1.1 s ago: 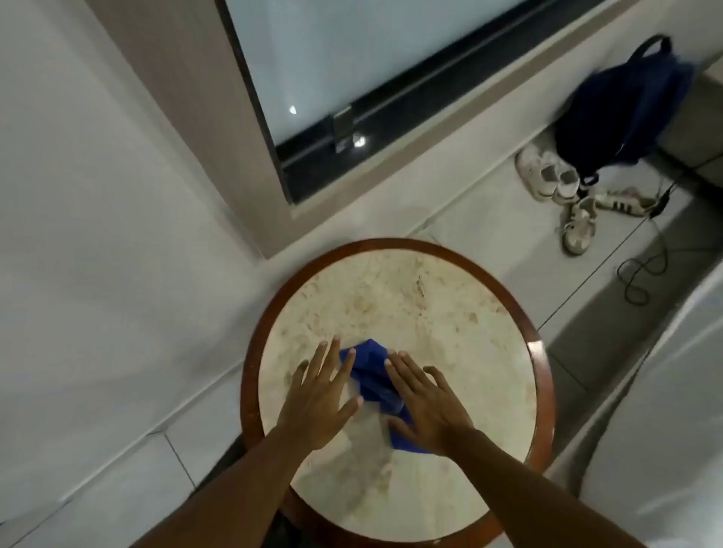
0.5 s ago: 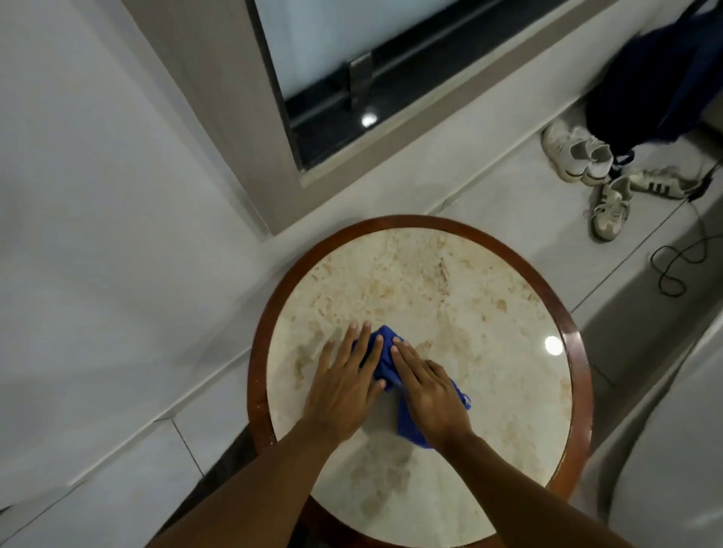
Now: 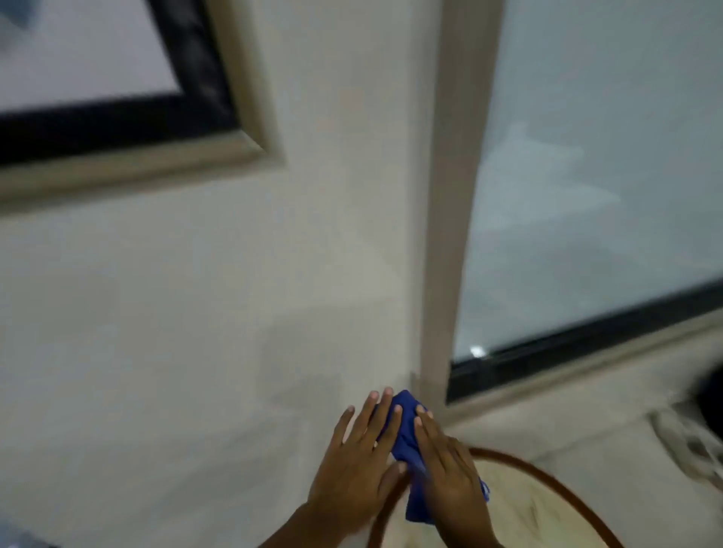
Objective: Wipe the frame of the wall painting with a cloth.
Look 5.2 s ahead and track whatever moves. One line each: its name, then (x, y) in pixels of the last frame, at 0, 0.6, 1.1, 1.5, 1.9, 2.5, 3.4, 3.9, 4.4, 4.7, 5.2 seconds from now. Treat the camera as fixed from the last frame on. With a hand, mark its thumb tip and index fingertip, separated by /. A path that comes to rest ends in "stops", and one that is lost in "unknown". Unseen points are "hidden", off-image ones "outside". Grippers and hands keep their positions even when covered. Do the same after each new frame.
blue cloth: (411, 446) (185, 45) outside outside (152, 18) outside outside outside outside (153, 28) outside
left hand: (402, 454)/(392, 410) (91, 7)/outside (97, 22)/outside (101, 29)/outside (94, 22)/outside (98, 26)/outside (108, 36)/outside (100, 31)/outside (102, 30)/outside (96, 25)/outside (93, 21)/outside
right hand: (413, 449)/(416, 411) (224, 103)/(211, 28) outside outside (144, 39)/(187, 16) outside outside outside outside (141, 46)/(193, 3) outside

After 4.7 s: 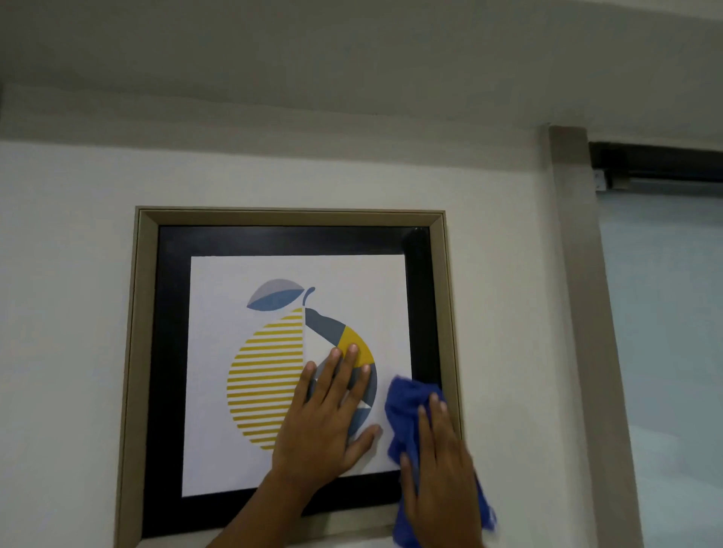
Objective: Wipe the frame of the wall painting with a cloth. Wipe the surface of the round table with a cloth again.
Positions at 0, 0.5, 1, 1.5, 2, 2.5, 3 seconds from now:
blue cloth: (412, 429) (405, 303) (408, 423) (398, 264) (418, 452) outside hidden
left hand: (375, 422)/(361, 361) (375, 420)/(360, 364) (373, 419)/(361, 363) (373, 419)/(361, 364) (380, 427)/(369, 372) outside outside
right hand: (406, 442)/(427, 407) (403, 305)/(418, 274) (401, 438)/(424, 399) (397, 270)/(414, 242) (427, 487)/(425, 428) outside unknown

